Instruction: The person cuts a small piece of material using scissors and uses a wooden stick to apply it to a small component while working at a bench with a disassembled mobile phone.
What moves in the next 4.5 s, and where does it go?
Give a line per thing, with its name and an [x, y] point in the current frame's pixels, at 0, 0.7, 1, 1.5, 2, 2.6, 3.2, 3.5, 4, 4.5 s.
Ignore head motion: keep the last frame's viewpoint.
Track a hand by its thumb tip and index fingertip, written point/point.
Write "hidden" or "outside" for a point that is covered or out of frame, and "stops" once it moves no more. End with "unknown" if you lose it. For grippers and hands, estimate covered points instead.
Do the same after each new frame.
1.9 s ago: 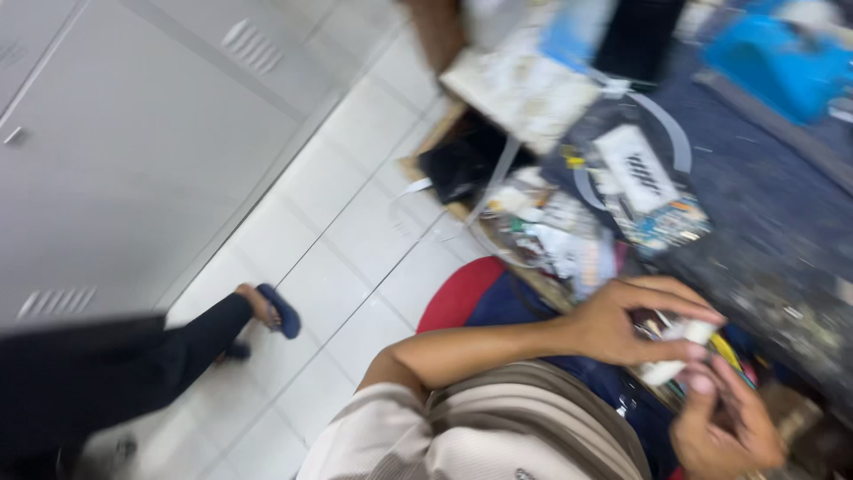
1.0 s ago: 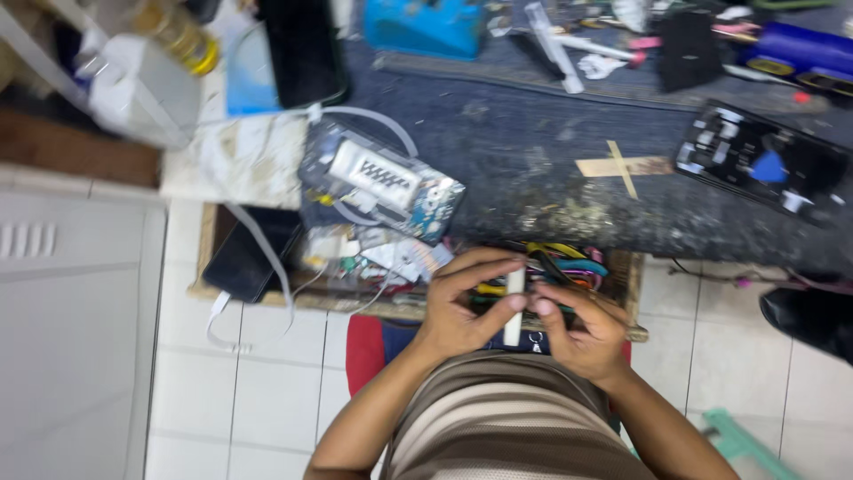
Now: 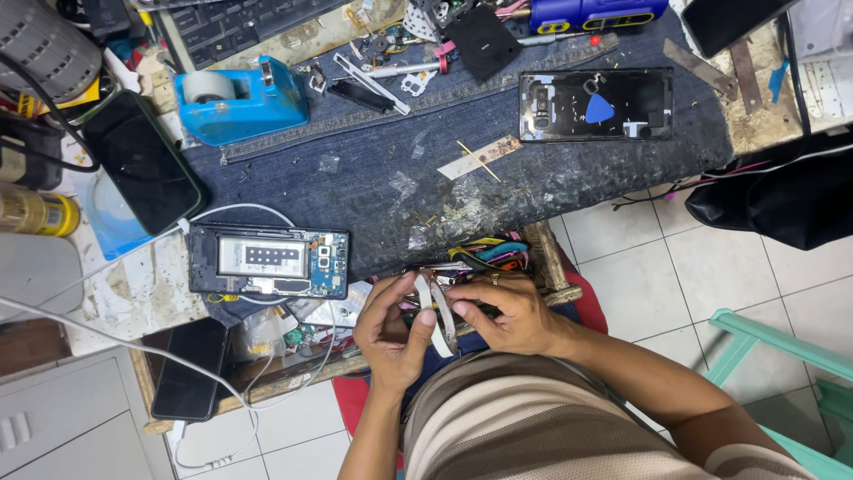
white tape roll: [436, 315] [433, 320] [430, 325] [428, 323] [416, 310] stops
left hand: [429, 309]/[410, 276] [424, 315]/[407, 286] [425, 320]/[404, 287] [423, 313]/[407, 280] [411, 305]/[395, 275] [403, 303]/[385, 273] [406, 315]/[390, 283] stops

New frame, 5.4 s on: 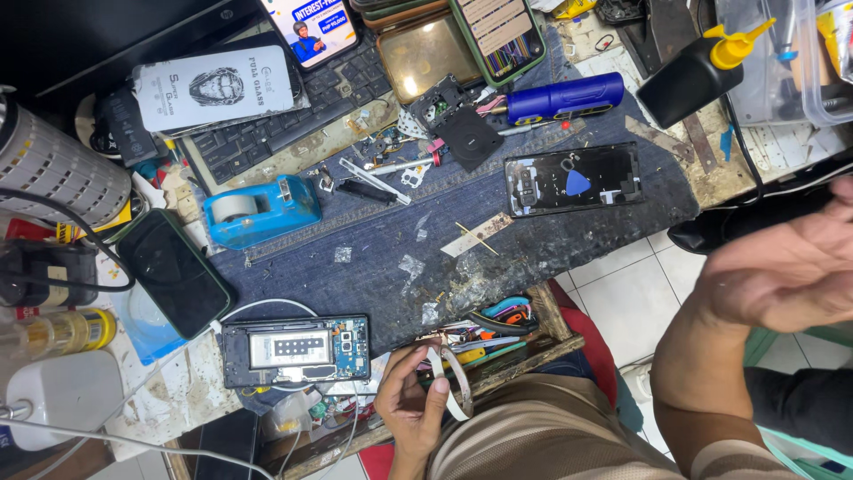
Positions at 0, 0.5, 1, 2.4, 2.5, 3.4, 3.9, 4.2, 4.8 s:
white tape roll: [449, 381] [453, 383] [453, 382] [441, 434] [443, 441] [429, 414] [434, 417] [434, 418] [421, 408]
metal scissors: hidden hidden hidden [478, 414] [483, 416] [547, 361] [549, 359] [548, 360] [565, 367]
left hand: [442, 378]/[422, 348] [447, 378]/[429, 348] [448, 377]/[430, 346] [451, 407]/[455, 397] [454, 410]/[456, 392] [451, 415]/[438, 360] [455, 416]/[444, 361] [455, 416]/[444, 361] [452, 421]/[437, 361]

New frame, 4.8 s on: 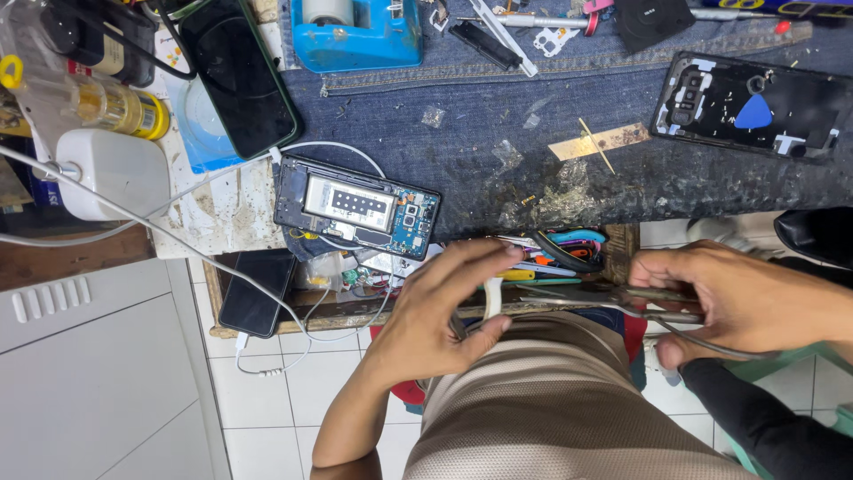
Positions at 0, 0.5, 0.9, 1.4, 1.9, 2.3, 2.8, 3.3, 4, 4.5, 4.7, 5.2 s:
white tape roll: [482, 301] [479, 280] [467, 265] stops
metal scissors: [637, 308] [643, 309] [635, 311] [629, 317] [625, 315] [624, 318] [622, 317] [623, 316] [625, 317] [629, 317] [626, 314] [621, 327]
small piece of white tape: hidden [514, 259] [519, 281] [523, 292] [521, 289] [519, 291] [522, 289] [524, 290] [526, 293] [442, 283] [444, 288] [456, 307]
left hand: [507, 324]/[519, 258] [515, 294]/[512, 240] [530, 299]/[520, 263] [531, 304]/[525, 279] [527, 302]/[521, 277] [526, 306]/[517, 276] [527, 305]/[515, 277] [530, 305]/[518, 276] [533, 308]/[524, 277] [444, 296]/[425, 257] [437, 297]/[427, 270] [448, 316]/[447, 305]
right hand: [659, 372]/[643, 308] [693, 368]/[656, 316] [683, 359]/[639, 318] [667, 382]/[636, 319] [663, 376]/[634, 316] [658, 375]/[634, 320] [647, 376]/[636, 323] [632, 375]/[639, 326] [650, 376]/[649, 315] [675, 364]/[649, 328] [666, 353]/[650, 320] [656, 370]/[634, 335]

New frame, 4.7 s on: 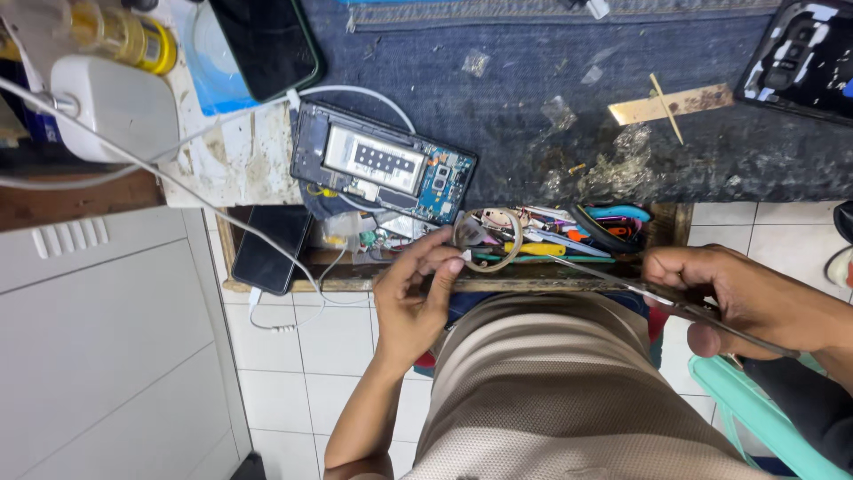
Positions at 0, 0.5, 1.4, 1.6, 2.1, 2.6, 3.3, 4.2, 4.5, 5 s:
white tape roll: [488, 239] [488, 239] [488, 239] [488, 239] [499, 236] [561, 249] stops
metal scissors: [662, 297] [657, 311] [536, 327] [504, 334] [516, 317] [499, 332] [531, 309] [534, 331] stops
light blue tweezers: [564, 241] [564, 241] [564, 241] [564, 241] [573, 248] [696, 284] [646, 260] [648, 272] stops
small piece of white tape: [465, 255] [477, 276] hidden hidden hidden hidden hidden [589, 290] [591, 289] [594, 285]
left hand: [458, 264]/[449, 235] [468, 285]/[468, 273] [569, 339]/[574, 297] [527, 327]/[539, 297] [541, 335]/[541, 304] [480, 349]/[482, 324] [552, 316]/[554, 296] [564, 344]/[573, 329] stops
right hand: [708, 343]/[685, 306] [696, 361]/[666, 320] [560, 363]/[576, 314] [610, 293]/[599, 269] [585, 259]/[580, 240] [713, 292]/[699, 270] [642, 266]/[638, 243] [629, 275]/[623, 254] [627, 272]/[625, 256] [635, 274]/[633, 262]

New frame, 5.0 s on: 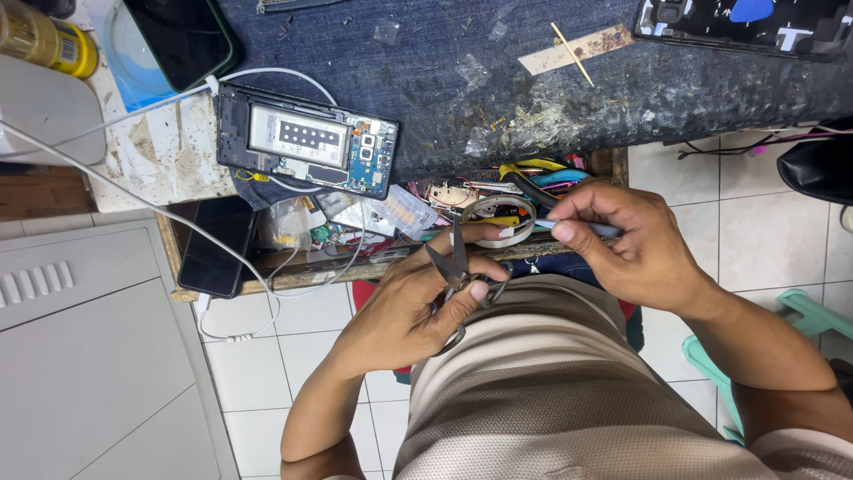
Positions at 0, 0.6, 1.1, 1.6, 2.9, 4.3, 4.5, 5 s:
metal scissors: [460, 279] [461, 272] [470, 269] [492, 252] [557, 283] [585, 252] [593, 249] [580, 249]
light blue tweezers: [573, 227] [683, 182] [694, 200] [539, 235] [487, 243] [488, 253] [499, 258] [500, 261]
small piece of white tape: [507, 232] [628, 179] [645, 183] [524, 177] hidden hidden hidden hidden
left hand: [485, 287]/[499, 278] [488, 276]/[502, 265] [496, 271]/[512, 260] [510, 246]/[509, 220] [495, 273]/[469, 233] [481, 265]/[496, 250] [487, 273]/[500, 251] [491, 277]/[504, 254]
right hand: [561, 230]/[560, 220] [670, 192]/[676, 186] [666, 205]/[674, 190] [523, 275]/[527, 220] [546, 342]/[484, 269] [576, 317]/[554, 227] [601, 314]/[561, 228] [583, 327]/[554, 231]

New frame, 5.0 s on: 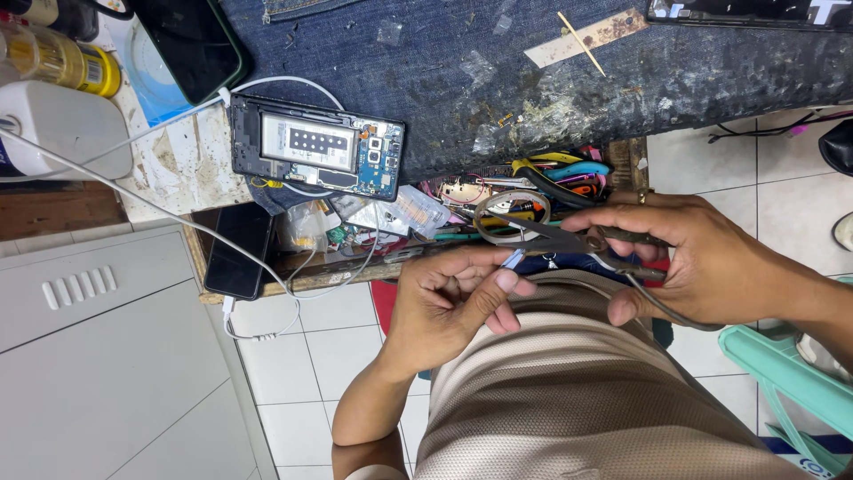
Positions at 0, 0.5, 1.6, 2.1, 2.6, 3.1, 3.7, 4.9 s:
metal scissors: [600, 245] [604, 246] [618, 240] [628, 222] [582, 262] [581, 260] [582, 263] [582, 270]
light blue tweezers: [509, 264] [508, 267] [511, 264] [487, 257] [484, 285] [487, 285] stops
small piece of white tape: hidden hidden [516, 240] [497, 229] hidden hidden hidden hidden
left hand: [506, 278]/[519, 254] [506, 282]/[518, 259] [506, 269]/[518, 249] [503, 250]/[508, 236] [524, 274]/[536, 261] [530, 274]/[541, 258] [532, 274]/[542, 260] [534, 277]/[542, 266]
right hand: [604, 327]/[572, 228] [607, 335]/[571, 226] [626, 310]/[604, 221] [640, 309]/[643, 210] [596, 354]/[598, 247] [590, 351]/[603, 251] [584, 343]/[606, 250] [581, 342]/[607, 250]

